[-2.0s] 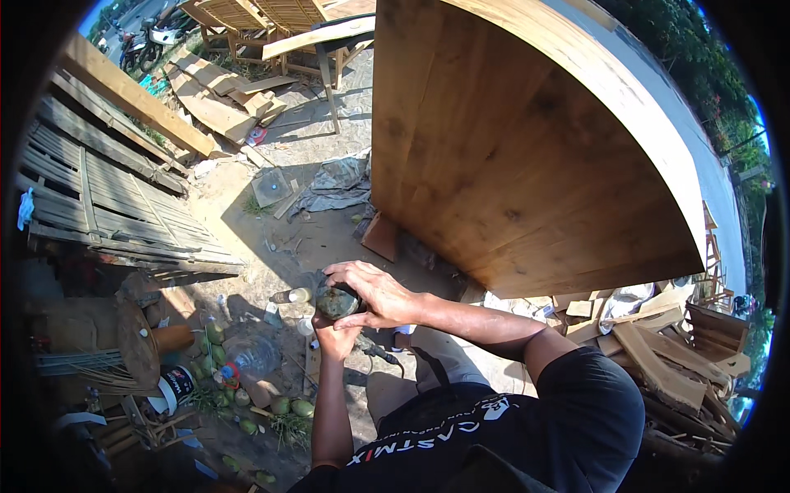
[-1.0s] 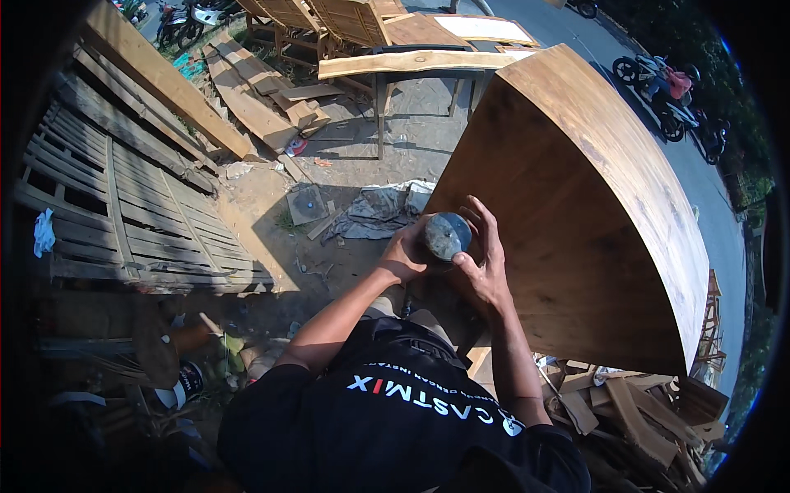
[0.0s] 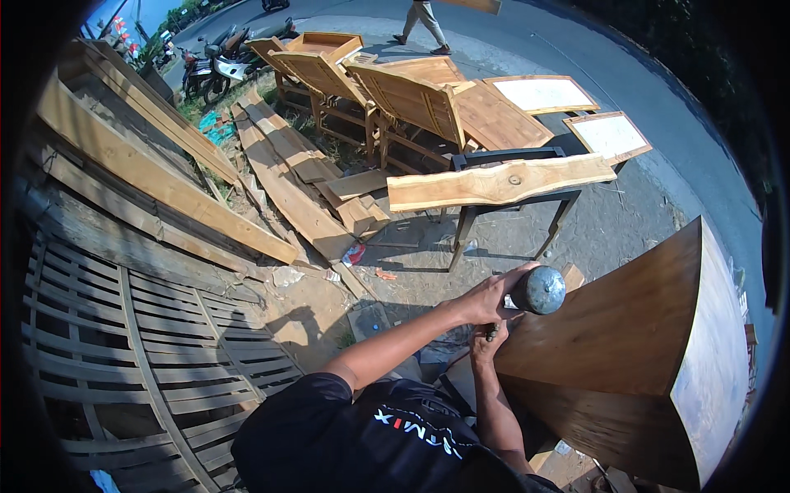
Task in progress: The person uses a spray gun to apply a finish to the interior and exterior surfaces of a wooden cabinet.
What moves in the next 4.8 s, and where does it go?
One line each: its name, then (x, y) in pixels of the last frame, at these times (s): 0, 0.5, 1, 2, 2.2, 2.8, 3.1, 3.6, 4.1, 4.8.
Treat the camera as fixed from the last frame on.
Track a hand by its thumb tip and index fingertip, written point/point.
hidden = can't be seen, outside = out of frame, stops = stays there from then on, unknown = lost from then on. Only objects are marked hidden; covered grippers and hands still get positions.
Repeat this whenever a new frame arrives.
spray gun with black cup: (512, 306) (507, 263) (479, 245) (594, 340) (601, 343) (644, 322) (618, 334) (521, 355) (485, 356) (480, 359)
round metal cup lid: (544, 290) (535, 253) (504, 245) (661, 370) (674, 361) (726, 328) (698, 344) (550, 379) (499, 372) (494, 375)
red air hose: hidden hidden (518, 381) (490, 295) (484, 311) (504, 304) (494, 303) (536, 400) (467, 380) (463, 380)
left hand: (524, 317)/(539, 264) (423, 296)/(421, 279) (371, 271)/(385, 264) (360, 267)/(371, 260) (360, 269)/(371, 262) (361, 273)/(379, 267) (357, 269)/(374, 263) (349, 261)/(372, 253) stops
right hand: (483, 320)/(489, 315) (492, 272)/(490, 273) (460, 244)/(465, 249) (575, 307)/(572, 330) (585, 316)/(578, 339) (623, 296)/(615, 325) (606, 308)/(602, 336) (509, 337)/(490, 339) (479, 344)/(474, 347) (473, 347)/(469, 350)

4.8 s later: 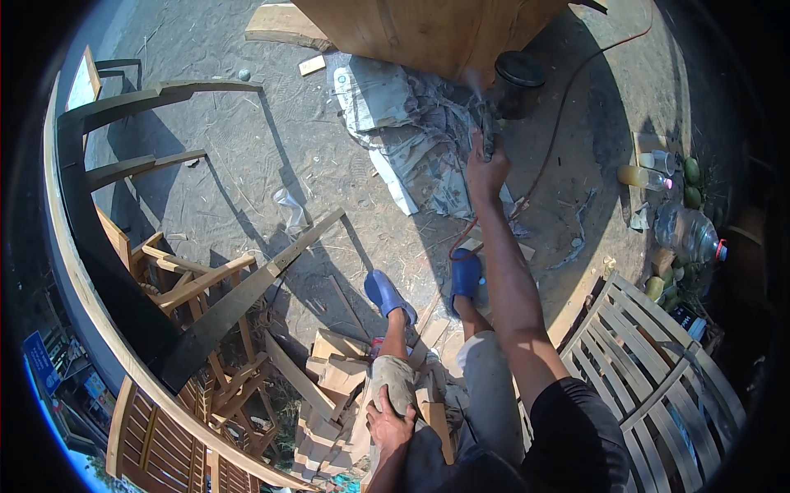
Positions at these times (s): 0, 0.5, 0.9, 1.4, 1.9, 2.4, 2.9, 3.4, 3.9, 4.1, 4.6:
spray gun with black cup: (494, 108) (704, 73) hidden hidden hidden (552, 109) (504, 122) (459, 109) (668, 60) hidden hidden
round metal cup lid: (520, 69) hidden hidden hidden hidden (589, 69) (523, 88) (472, 66) hidden hidden hidden
red air hose: (554, 133) (584, 308) hidden hidden (608, 417) (585, 133) (550, 148) (545, 151) hidden hidden hidden
left hand: (412, 410)/(381, 386) (413, 397)/(385, 375) (413, 383)/(387, 359) (419, 387)/(388, 357) (415, 395)/(387, 367) (415, 405)/(387, 384) (413, 408)/(386, 386) (417, 409)/(388, 388) (418, 395)/(392, 374) (412, 388)/(393, 368) (435, 404)/(429, 375)
right hand: (475, 131)/(481, 136) (674, 119)/(657, 123) unknown

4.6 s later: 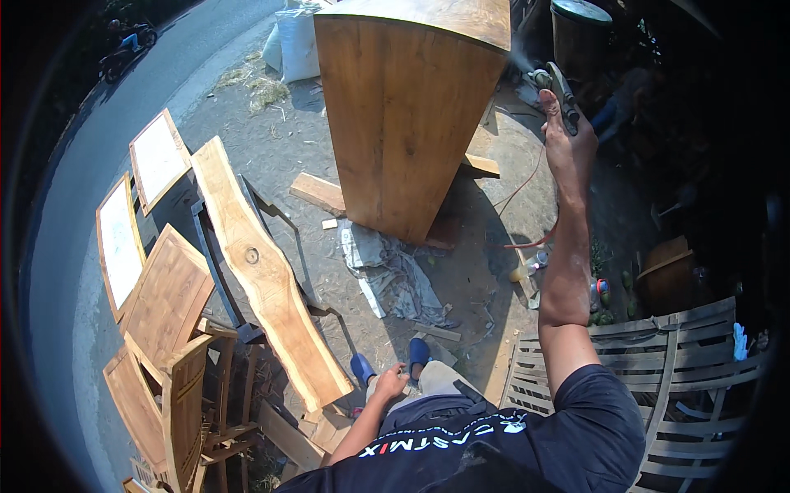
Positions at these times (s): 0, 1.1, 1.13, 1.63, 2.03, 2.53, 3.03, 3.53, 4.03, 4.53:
spray gun with black cup: (560, 81) (393, 12) (411, 17) (569, 116) (544, 143) (482, 213) (449, 249) (448, 248) (495, 197) (556, 118)
round metal cup lid: (581, 10) hidden hidden hidden hidden (498, 180) (460, 227) (459, 229) (508, 162) (503, 163)
red air hose: (525, 244) (522, 154) (522, 155) (543, 254) (535, 246) (513, 218) (478, 259) (478, 259) (525, 213) (546, 215)
left hand: (408, 376)/(402, 364) (388, 371)/(387, 358) (385, 372)/(385, 359) (379, 368)/(380, 357) (374, 390)/(371, 381) (393, 412)/(373, 399) (392, 412)/(366, 395) (389, 415)/(363, 398) (385, 403)/(367, 390) (384, 383)/(364, 375)
right hand: (540, 94)/(549, 103) (365, 20)/(387, 33) (386, 24)/(406, 37) (555, 113)/(546, 124) (537, 147)/(525, 160) (477, 220)/(475, 223) (443, 253)/(442, 259) (443, 254)/(443, 261) (490, 206)/(486, 210) (550, 125)/(539, 125)

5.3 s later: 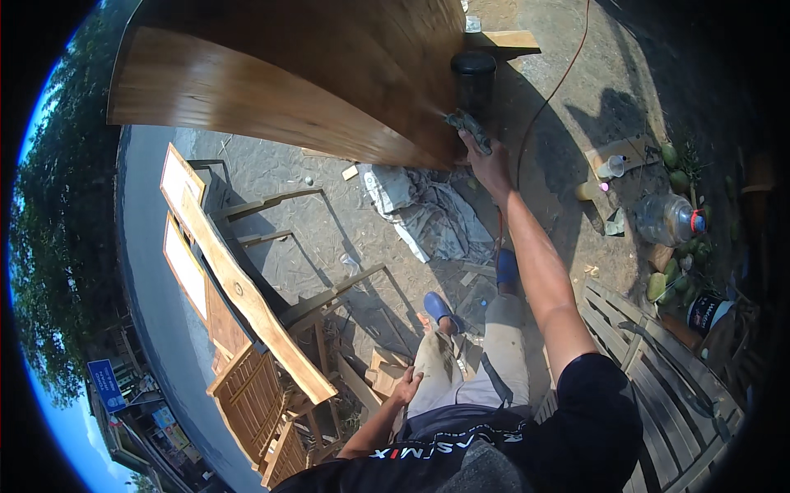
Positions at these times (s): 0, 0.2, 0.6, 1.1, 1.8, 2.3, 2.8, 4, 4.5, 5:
spray gun with black cup: (469, 116) (480, 137) (484, 150) (481, 130) outside outside (473, 65) (483, 62) outside outside
round metal cup lid: (473, 63) (484, 96) (490, 119) (482, 93) outside hidden (466, 17) (477, 16) (475, 2) outside
red air hose: (531, 123) (525, 129) (517, 147) (527, 115) (555, 146) (510, 156) (539, 77) (545, 67) (549, 73) (513, 68)
left hand: (424, 374)/(410, 366) (453, 381)/(431, 370) (464, 382)/(437, 374) (466, 377)/(438, 373) (437, 350)/(426, 345) (430, 354)/(419, 350) (443, 357)/(434, 354) (488, 318)/(460, 304) (459, 329)/(444, 328) (455, 358)/(440, 355)
right hand: (462, 132)/(465, 134) (475, 148)/(479, 148) (478, 157)/(482, 164) (477, 141)/(481, 146) outside outside (462, 77)/(471, 90) (478, 73)/(482, 80) outside outside

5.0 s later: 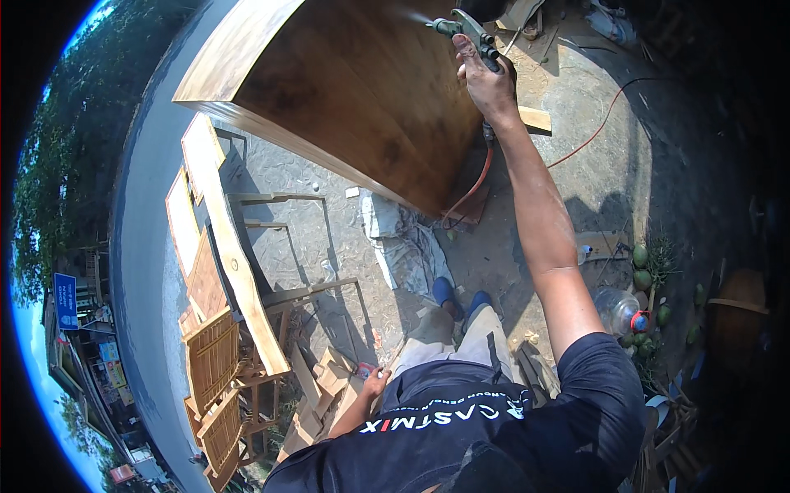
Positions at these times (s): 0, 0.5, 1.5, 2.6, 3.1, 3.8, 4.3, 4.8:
spray gun with black cup: (475, 35) (485, 119) (486, 169) (501, 26) (496, 7) (497, 111) (496, 148) (504, 124)
round metal cup lid: (494, 86) (496, 74) (492, 145) hidden hidden (509, 78) (507, 123) (515, 94)
red air hose: (472, 191) (543, 154) (520, 168) (516, 158) (488, 149) (544, 140) (534, 155) (554, 139)
left hand: (390, 371)/(380, 367) (372, 367)/(363, 364) (401, 410)/(394, 408) (407, 356)/(395, 353) (404, 348)/(393, 346) (399, 373)/(392, 374) (406, 403)/(402, 403) (410, 380)/(400, 381)
right hand: (453, 43)/(457, 55) (474, 126)/(477, 141) (479, 173)/(485, 176) (486, 32)/(481, 41) (477, 13)/(480, 35) (488, 115)/(488, 131) (489, 151)/(490, 159) (496, 129)/(497, 140)

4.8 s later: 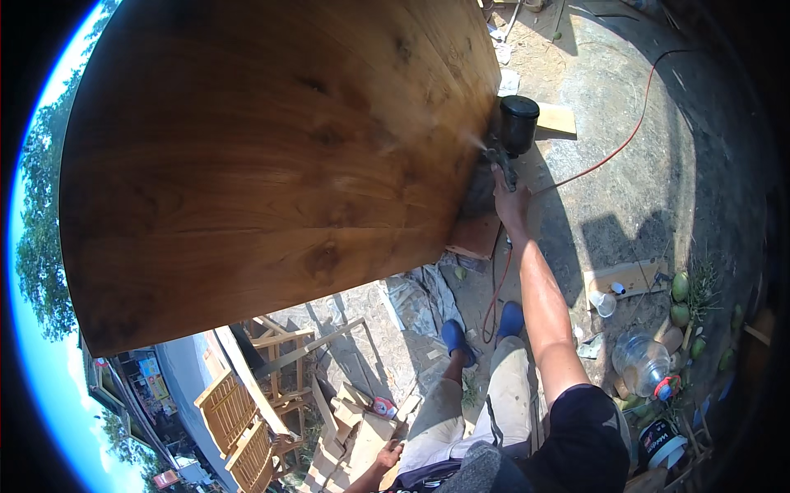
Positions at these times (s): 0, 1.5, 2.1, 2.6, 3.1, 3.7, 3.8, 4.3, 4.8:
spray gun with black cup: (506, 155) (508, 55) (517, 143) (515, 159) (519, 91) hidden hidden (506, 9) (518, 105)
round metal cup lid: (520, 106) outside (527, 99) (523, 126) (522, 35) outside outside outside (528, 64)
red air hose: (580, 174) (512, 256) (576, 169) (566, 172) (603, 157) (523, 173) (494, 158) (502, 215) (582, 151)
left hand: (404, 446)/(398, 442) (410, 428)/(402, 423) (394, 437)/(391, 433) (408, 449)/(404, 444) (415, 428)/(407, 423) (413, 412)/(404, 405) (413, 412)/(404, 405) (408, 420)/(399, 409) (384, 434)/(378, 433)
right hand: (495, 166)/(498, 180) (491, 69)/(496, 101) (504, 149)/(506, 167) (505, 164)/(510, 174) (507, 104)/(512, 122) unknown

